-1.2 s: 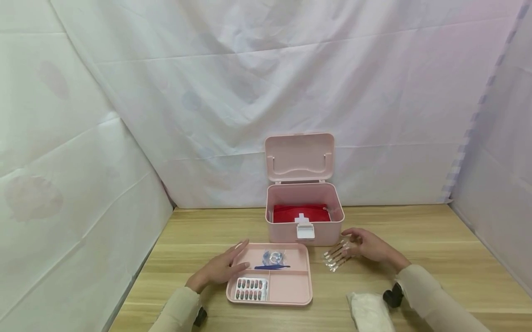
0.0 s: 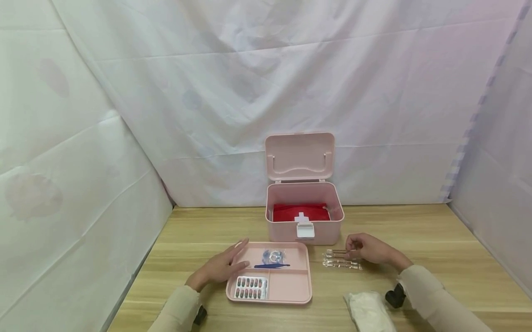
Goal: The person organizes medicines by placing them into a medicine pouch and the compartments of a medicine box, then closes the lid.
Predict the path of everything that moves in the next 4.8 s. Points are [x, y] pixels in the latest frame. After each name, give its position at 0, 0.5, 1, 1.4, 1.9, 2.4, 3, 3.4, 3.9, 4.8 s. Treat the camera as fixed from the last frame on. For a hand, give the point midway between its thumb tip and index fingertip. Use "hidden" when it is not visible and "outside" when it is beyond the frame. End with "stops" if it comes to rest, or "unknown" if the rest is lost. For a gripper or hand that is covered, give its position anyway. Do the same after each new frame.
clear packet of cotton swabs: [343, 259] [341, 259] [334, 259] [319, 260] [298, 264] [279, 262] [275, 258] [274, 257] [270, 257] [266, 258]
right hand: [349, 257] [344, 254] [338, 256] [323, 257] [302, 261] [283, 260] [276, 255] [273, 254] [270, 251] [277, 264]

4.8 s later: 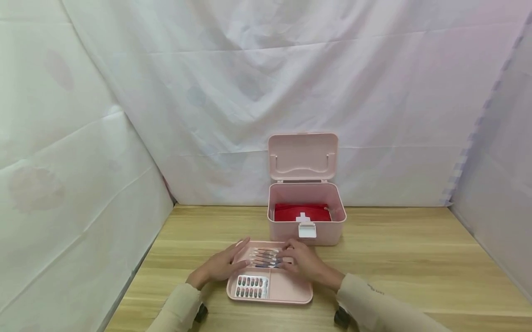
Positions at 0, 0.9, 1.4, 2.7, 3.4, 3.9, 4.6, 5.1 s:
white packet of gauze with printed label: [368, 314] [368, 314] [368, 314] [370, 310] [361, 297] [357, 292] [349, 282] [334, 272]
right hand: [278, 264] [325, 262] [349, 273] [363, 302] [359, 287] [355, 285] [350, 275] [335, 269]

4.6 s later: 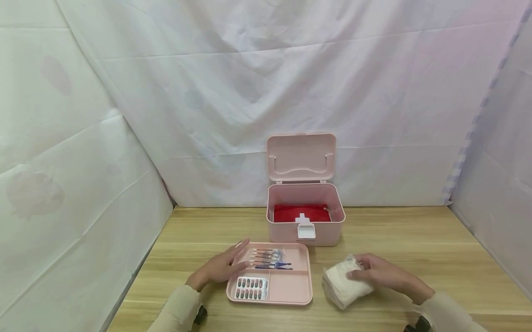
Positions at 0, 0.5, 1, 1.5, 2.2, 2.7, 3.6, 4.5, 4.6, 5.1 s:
white packet of gauze with printed label: [347, 282] [332, 272] [312, 270] [295, 264] [282, 279] [282, 282] [287, 282] stops
right hand: [349, 275] [334, 270] [318, 266] [298, 263] [286, 288] [290, 295] [293, 293] [306, 265] stops

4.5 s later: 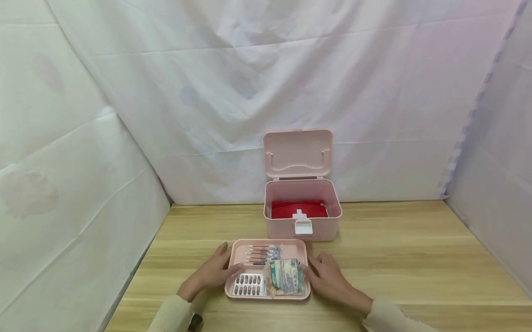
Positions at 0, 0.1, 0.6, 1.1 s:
left hand: [239, 256] [238, 257] [235, 251] [235, 245]

